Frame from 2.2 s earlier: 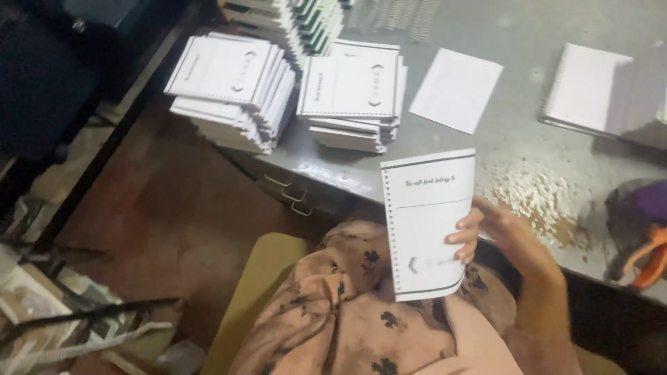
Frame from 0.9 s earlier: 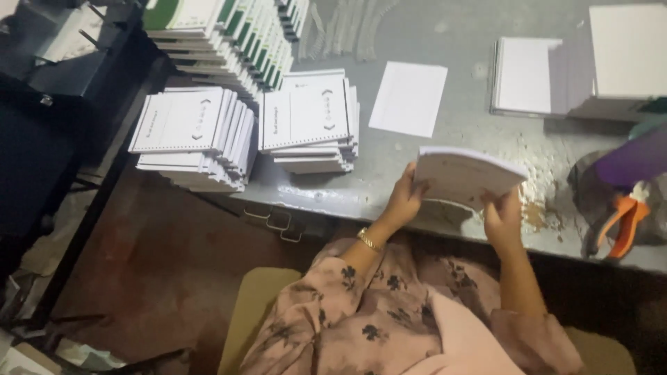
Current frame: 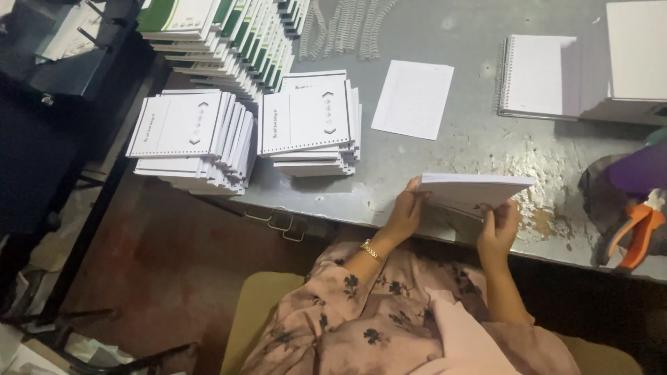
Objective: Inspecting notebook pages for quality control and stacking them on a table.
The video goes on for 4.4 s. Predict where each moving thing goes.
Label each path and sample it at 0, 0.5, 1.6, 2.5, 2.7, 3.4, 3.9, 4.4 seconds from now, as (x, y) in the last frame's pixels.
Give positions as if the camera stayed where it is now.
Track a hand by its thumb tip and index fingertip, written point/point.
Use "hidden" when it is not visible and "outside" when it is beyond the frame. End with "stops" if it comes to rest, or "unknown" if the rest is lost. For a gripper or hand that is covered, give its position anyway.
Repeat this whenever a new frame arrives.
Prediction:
white punched notebook page block: (471, 193) (478, 175) (497, 210) stops
white punched notebook page block: (175, 124) (175, 124) (175, 124) (175, 124) (177, 126) (160, 93) (325, 248) (415, 223)
left hand: (429, 188)/(437, 182) (448, 181)/(435, 172) (269, 183)/(278, 179) (187, 161)/(204, 161) (193, 152)/(212, 161) (114, 100)/(119, 102) (277, 264)/(286, 248) (373, 252)/(377, 243)
right hand: (487, 208)/(495, 195) (496, 205)/(510, 193) (517, 201)/(537, 222) (426, 241)/(427, 223) (431, 244)/(431, 225) (444, 263)/(434, 246) (440, 247)/(370, 274) (456, 231)/(472, 202)

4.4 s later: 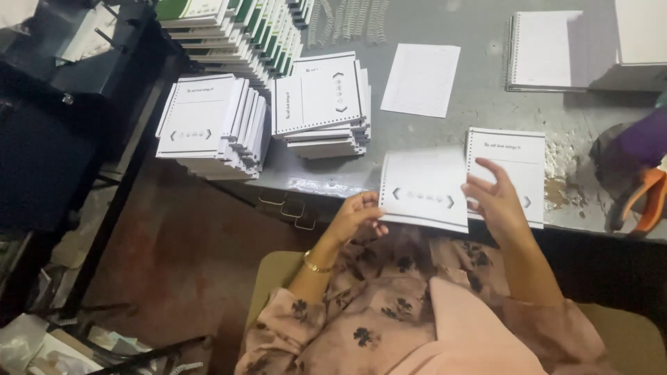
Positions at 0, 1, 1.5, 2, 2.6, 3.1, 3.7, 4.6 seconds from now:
white punched notebook page block: (509, 175) (502, 175) (500, 173) (499, 171) (498, 162) (505, 162) stops
white punched notebook page block: (424, 189) (428, 169) (428, 169) (426, 167) (425, 159) stops
left hand: (385, 212)/(387, 205) (392, 192)/(389, 199) (414, 213)/(399, 169) (411, 205)/(394, 170) (411, 197)/(393, 159) (456, 203)/(455, 172) (459, 194)/(457, 170) (464, 181)/(464, 157)
right hand: (464, 190)/(479, 163) (529, 183)/(545, 162) (520, 185)/(542, 158) (518, 182)/(546, 158) (520, 168)/(538, 140) (483, 122)/(466, 111) (474, 137)/(469, 116) (471, 155)/(466, 138)

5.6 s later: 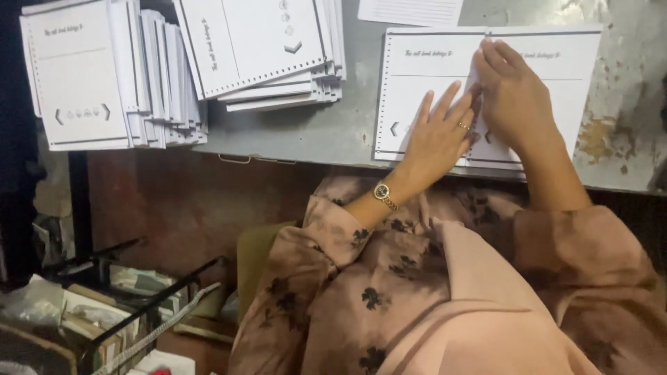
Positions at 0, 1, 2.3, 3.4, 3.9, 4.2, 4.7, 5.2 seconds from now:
white punched notebook page block: (427, 95) (427, 95) (448, 114) (432, 124) (408, 122) (218, 138) (63, 49) (85, 47)
left hand: (474, 141)/(474, 105) (464, 136)/(469, 125) (413, 127)/(393, 115) (377, 143)/(370, 114) (352, 160)/(347, 139) (219, 176)/(215, 157) (48, 188)/(12, 193) (77, 167)/(51, 171)
right hand: (487, 81)/(479, 54) (484, 108)/(478, 55) (419, 171)/(426, 150) (453, 148)/(466, 121) (430, 161)/(442, 137) (303, 177)/(302, 134) (132, 17)/outside (126, 6)/outside

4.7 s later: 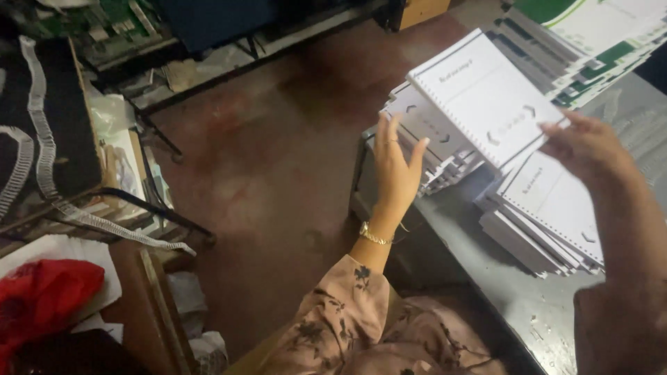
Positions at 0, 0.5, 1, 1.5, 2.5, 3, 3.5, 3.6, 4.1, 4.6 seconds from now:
white punched notebook page block: (488, 99) (466, 100) (464, 101) stops
left hand: (426, 140)/(399, 117) (414, 139)/(380, 118) (417, 139)/(383, 119) (410, 140)/(394, 124) outside outside outside/(564, 369) outside/(567, 360) (550, 350)/(574, 350) (571, 351)/(576, 346)
right hand: (543, 132)/(550, 117) (517, 115)/(529, 107) (512, 116)/(513, 107) (619, 333)/(635, 317) outside outside unknown

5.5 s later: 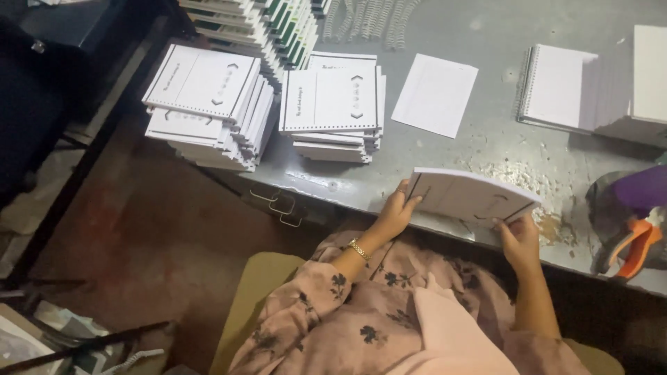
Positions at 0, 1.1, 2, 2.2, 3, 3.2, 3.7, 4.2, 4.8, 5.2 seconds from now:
white punched notebook page block: (471, 198) (443, 205) (202, 73) (190, 81) (194, 88) stops
left hand: (420, 196)/(422, 183) (404, 196)/(409, 180) (185, 147)/(150, 141) (184, 145)/(151, 140) (169, 157)/(140, 156) (148, 172)/(130, 166) (319, 129)/(314, 111) (338, 163)/(344, 167) (316, 175)/(326, 176) (327, 173)/(339, 164)
right hand: (494, 222)/(507, 204) (479, 209)/(485, 208) (217, 84)/(234, 80) (205, 90)/(215, 87) (333, 97)/(323, 83) (422, 122)/(429, 102) (408, 107)/(407, 96) (374, 110)/(385, 115) (366, 131)/(357, 121) (387, 116)/(374, 101)

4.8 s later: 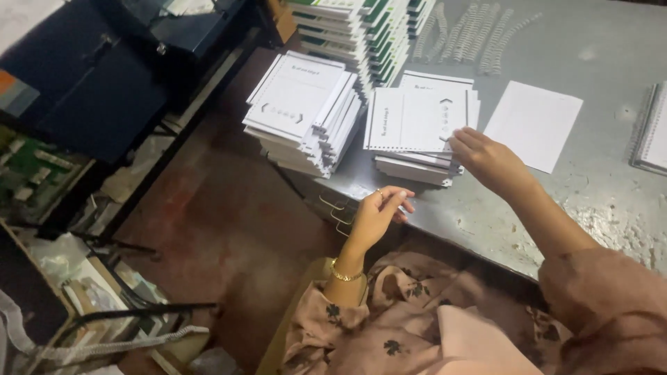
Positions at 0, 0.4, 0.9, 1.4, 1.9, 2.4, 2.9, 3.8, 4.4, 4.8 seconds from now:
white punched notebook page block: (416, 120) (428, 115) (513, 236) (561, 257) (584, 251) (575, 255) (617, 253) (549, 271) (545, 278) (552, 280)
left hand: (403, 193)/(411, 195) (417, 193)/(426, 185) (497, 246)/(506, 234) (517, 246)/(522, 232) (548, 245)/(543, 219) (535, 238)/(535, 217) (556, 278)/(559, 247) (529, 258)/(520, 256) (529, 264)/(512, 263) (525, 266)/(515, 250)
right hand: (458, 156)/(451, 145) (488, 145)/(476, 128) (533, 313)/(536, 289) (563, 272)/(568, 267) (580, 267)/(612, 242) (578, 263)/(597, 251) (526, 274)/(578, 257) (572, 267)/(590, 263) (572, 287)/(577, 276) (565, 281)/(578, 275)

